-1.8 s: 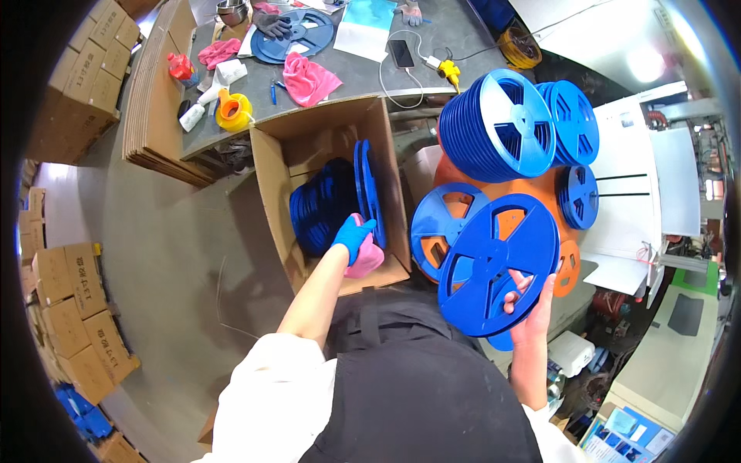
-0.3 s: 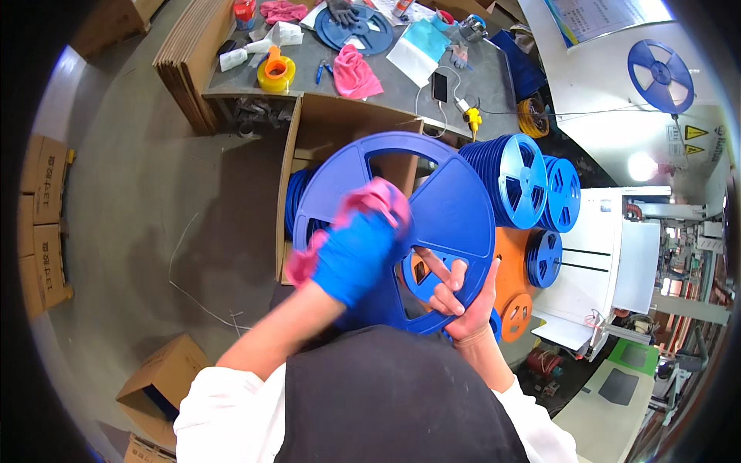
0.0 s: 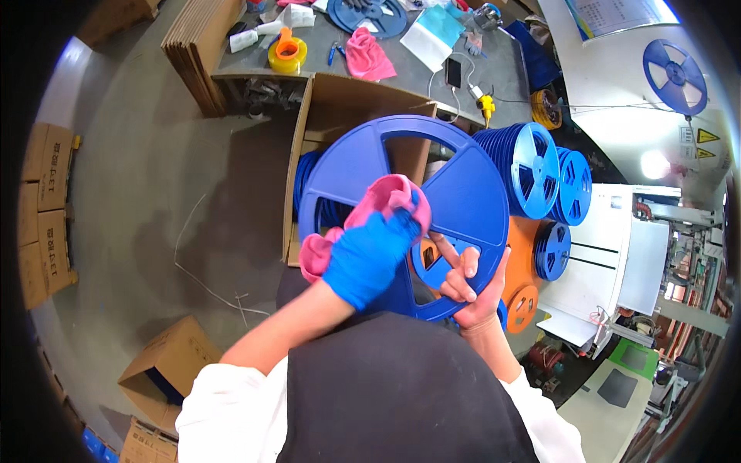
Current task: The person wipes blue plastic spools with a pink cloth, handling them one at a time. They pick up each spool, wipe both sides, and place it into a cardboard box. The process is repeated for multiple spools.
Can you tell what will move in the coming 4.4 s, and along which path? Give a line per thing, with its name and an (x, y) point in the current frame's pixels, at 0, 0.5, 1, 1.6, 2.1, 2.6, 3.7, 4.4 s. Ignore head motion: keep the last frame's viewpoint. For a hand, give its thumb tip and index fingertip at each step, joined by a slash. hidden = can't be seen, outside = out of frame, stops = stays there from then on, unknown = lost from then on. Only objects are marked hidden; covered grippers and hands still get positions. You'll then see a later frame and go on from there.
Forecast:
pink cloth: (382, 206) (331, 204) (317, 204) (315, 288) (313, 291) (307, 295) (268, 243) (273, 275)
blue plastic spool: (404, 218) (423, 222) (420, 192) (406, 210) (401, 211) (388, 218) (388, 200) (353, 195)
left hand: (394, 234)/(410, 203) (328, 238)/(351, 218) (312, 235)/(333, 213) (321, 249)/(337, 256) (321, 249)/(326, 261) (313, 264)/(333, 272) (273, 207)/(278, 202) (266, 238)/(280, 222)
right hand: (511, 243)/(474, 273) (526, 266)/(493, 288) (553, 221)/(495, 196) (532, 238)/(505, 215) (514, 231)/(492, 212) (505, 220)/(466, 207) (493, 220)/(466, 196) (448, 208)/(421, 194)

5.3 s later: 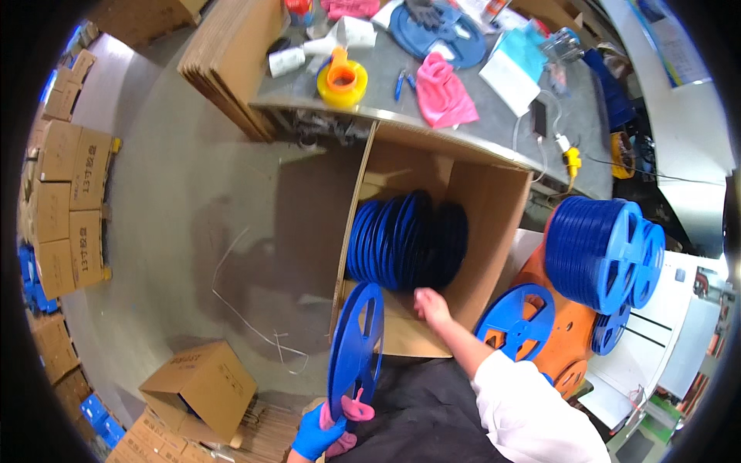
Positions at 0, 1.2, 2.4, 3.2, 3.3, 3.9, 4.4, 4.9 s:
pink cloth: (344, 421) (378, 310) (363, 344) (346, 334) (360, 337) (398, 377) (353, 392) (352, 385)
blue plastic spool: (357, 351) (382, 248) (387, 235) hidden hidden hidden hidden hidden
blue plastic spool: (515, 326) (515, 326) (515, 326) (539, 410) (542, 422) (515, 406) (522, 390) (515, 397)
left hand: (344, 418)/(340, 402) (386, 318)/(380, 298) (365, 339)/(357, 327) (365, 323)/(364, 303) (378, 327)/(378, 309) (406, 383)/(399, 367) (362, 392)/(360, 391) (353, 396)/(345, 381)
right hand: (415, 294)/(414, 290) (408, 267)/(405, 258) (433, 325)/(455, 300) (479, 425)/(494, 420) (485, 433)/(498, 431) (477, 388)/(499, 386) (485, 376)/(502, 375) (482, 370)/(485, 372)

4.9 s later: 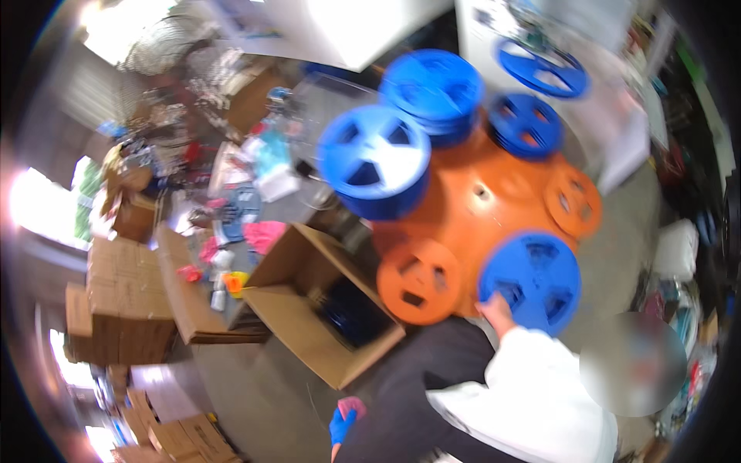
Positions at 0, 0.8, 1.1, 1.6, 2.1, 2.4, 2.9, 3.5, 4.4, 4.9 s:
pink cloth: (352, 407) (343, 406) (344, 414) (330, 375) (347, 370) (373, 402) (333, 421) (336, 439) (301, 387) (342, 322)
blue plastic spool: (530, 284) (537, 288) (537, 292) (499, 405) outside outside outside hidden hidden hidden
stack of blue spools: (530, 286) (534, 290) (535, 294) (515, 386) outside outside outside outside hidden hidden
left hand: (352, 413)/(351, 409) (345, 407)/(345, 406) (347, 416)/(347, 413) (334, 369)/(336, 361) (357, 368)/(361, 366) (384, 400)/(389, 395) (336, 424)/(338, 418) (346, 434)/(348, 433) (277, 385)/(298, 371) (321, 333)/(333, 324)
right hand: (475, 308)/(487, 303) (512, 344)/(519, 325) (506, 345)/(512, 326) (513, 416)/(512, 408) outside outside outside outside (304, 391)/(306, 366) (343, 309)/(336, 299)

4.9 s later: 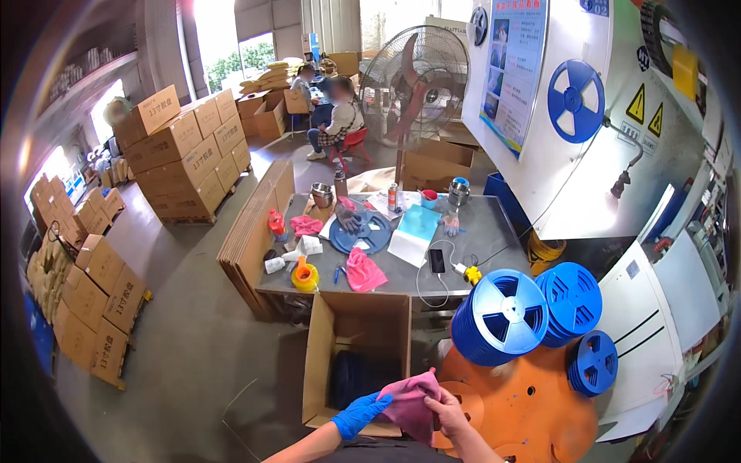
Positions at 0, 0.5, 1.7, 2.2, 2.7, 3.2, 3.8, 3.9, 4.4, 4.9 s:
pink cloth: (411, 404) (437, 377) (371, 374) (370, 430) (372, 419) (354, 389) (358, 393) (367, 395) (369, 376) (444, 392)
stack of blue spools: (506, 315) (506, 315) (506, 315) (504, 318) (503, 331) (501, 374) (506, 420) (511, 419) (485, 420) (451, 419)
blue plastic spool: hidden hidden hidden hidden hidden hidden hidden hidden (484, 417) (447, 416)
left hand: (390, 399)/(395, 397) (400, 364)/(409, 364) (385, 388)/(386, 370) (376, 433)/(369, 426) (377, 422)/(372, 414) (375, 399)/(373, 387) (381, 398)/(374, 391) (389, 402)/(383, 393) (376, 384)/(379, 362) (435, 433)/(462, 410)
right hand: (424, 398)/(421, 386) (475, 358)/(469, 352) (461, 387)/(465, 380) (461, 353)/(463, 345) (466, 356)/(469, 349) (462, 402)/(467, 391) (473, 449)/(476, 443) (480, 452)/(481, 447) outside outside

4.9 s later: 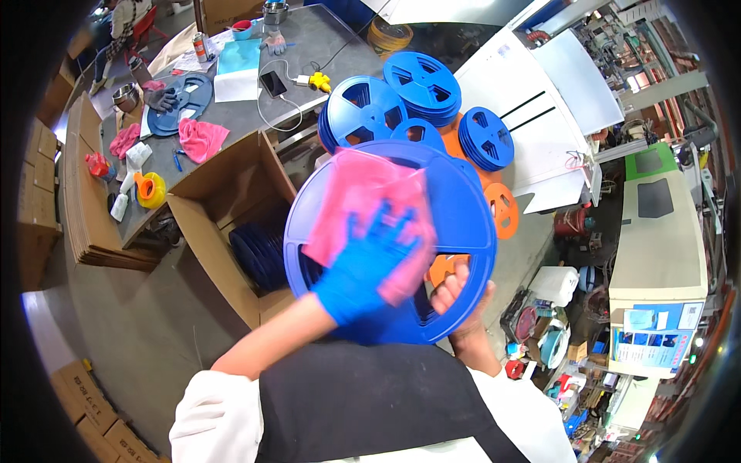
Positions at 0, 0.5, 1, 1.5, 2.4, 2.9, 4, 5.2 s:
pink cloth: (370, 214) (354, 221) (306, 253) (285, 290) (272, 298) (260, 336) (260, 306) (357, 221)
stack of blue spools: (394, 241) (398, 256) (409, 253) (399, 251) (376, 252) (400, 260) (390, 256) (396, 260)
blue plastic spool: (390, 241) (392, 257) (399, 253) (400, 245) (369, 244) (272, 245) (239, 257) hidden
left hand: (392, 267)/(404, 226) (366, 239)/(368, 212) (300, 258)/(304, 249) (301, 302)/(337, 277) (293, 304)/(305, 278) (282, 334)/(302, 321) (248, 282)/(256, 288) (373, 254)/(374, 222)
right hand: (494, 279)/(468, 284) (485, 292)/(459, 294) (489, 281)/(465, 282) (506, 269)/(490, 282) (484, 236)/(455, 246) (451, 232)/(430, 239) (454, 257)/(434, 255) (488, 280)/(455, 286)

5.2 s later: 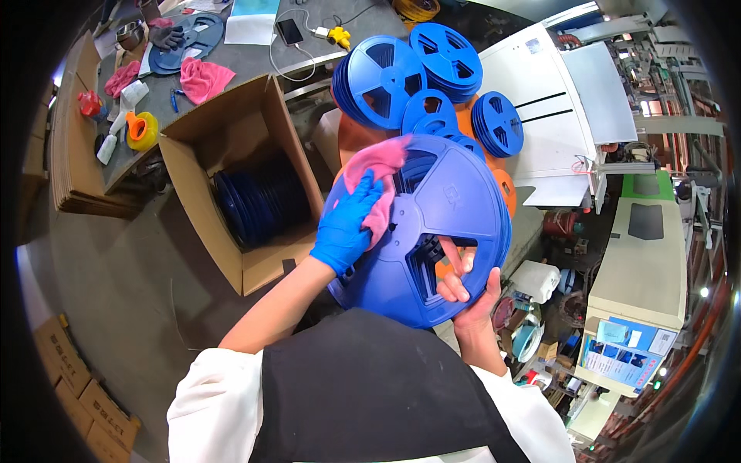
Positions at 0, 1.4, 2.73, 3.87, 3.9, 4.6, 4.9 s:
pink cloth: (373, 183) (276, 232) (245, 299) (393, 182) (392, 183) (387, 190) (399, 245)
stack of blue spools: (419, 230) (405, 211) (412, 227) (404, 219) (405, 221) (406, 226) (404, 229)
blue plastic spool: (408, 228) (389, 208) (224, 220) hidden hidden hidden hidden
left hand: (384, 220)/(390, 187) (300, 266)/(321, 243) (228, 267)/(235, 262) (409, 232)/(429, 183) (402, 229)/(420, 182) (385, 233)/(399, 201) (399, 261)/(399, 252)
right hand: (505, 267)/(470, 267) (503, 229)/(466, 218) (488, 237)/(461, 231) (509, 269)/(473, 283) (508, 270)/(472, 283) (503, 261)/(469, 276) (503, 260)/(473, 274)

